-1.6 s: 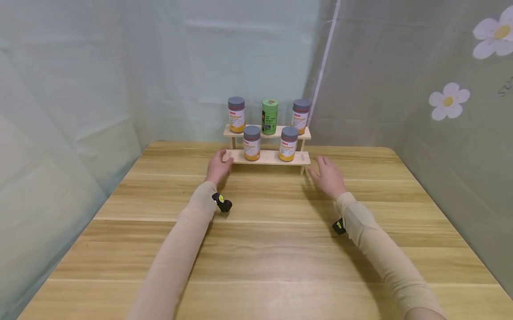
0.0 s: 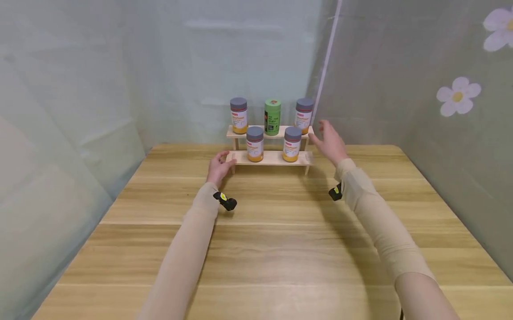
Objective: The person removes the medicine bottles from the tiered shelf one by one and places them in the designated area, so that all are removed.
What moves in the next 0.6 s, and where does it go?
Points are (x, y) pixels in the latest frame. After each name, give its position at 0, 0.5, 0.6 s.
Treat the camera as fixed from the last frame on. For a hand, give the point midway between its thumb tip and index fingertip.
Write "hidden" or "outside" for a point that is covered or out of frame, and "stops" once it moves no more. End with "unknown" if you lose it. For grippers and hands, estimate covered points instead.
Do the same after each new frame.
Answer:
right hand: (307, 128) (304, 117) (303, 115)

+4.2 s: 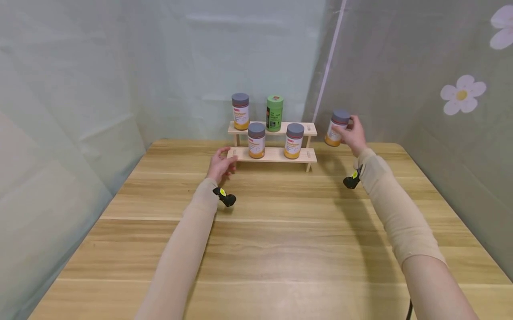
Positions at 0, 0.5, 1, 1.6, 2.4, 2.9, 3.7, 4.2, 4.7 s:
gray-capped medicine bottle with white and orange label: (337, 128) (337, 139) (334, 146) (330, 152) stops
right hand: (331, 121) (331, 132) (327, 139) (323, 145) (325, 141) (328, 129) (322, 119) (311, 117) (299, 116)

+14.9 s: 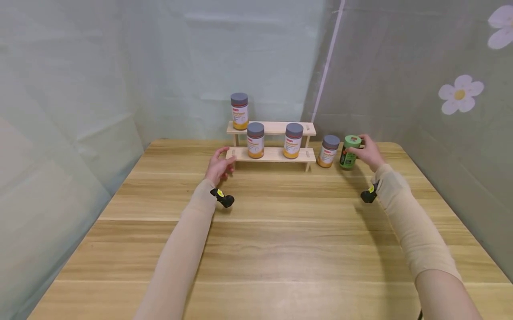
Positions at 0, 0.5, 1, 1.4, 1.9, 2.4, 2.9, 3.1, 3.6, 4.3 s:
right hand: (344, 142) (343, 145) (343, 146) (346, 144) (349, 144) (349, 141) (349, 136) (348, 133) (344, 127) (332, 123)

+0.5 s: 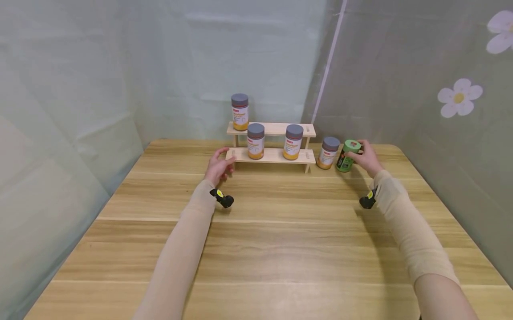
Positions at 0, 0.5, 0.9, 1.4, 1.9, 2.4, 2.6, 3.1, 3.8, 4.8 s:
right hand: (343, 147) (343, 147) (346, 145) (349, 145) (349, 143) (349, 138) (348, 135) (344, 129) (332, 124) (306, 117)

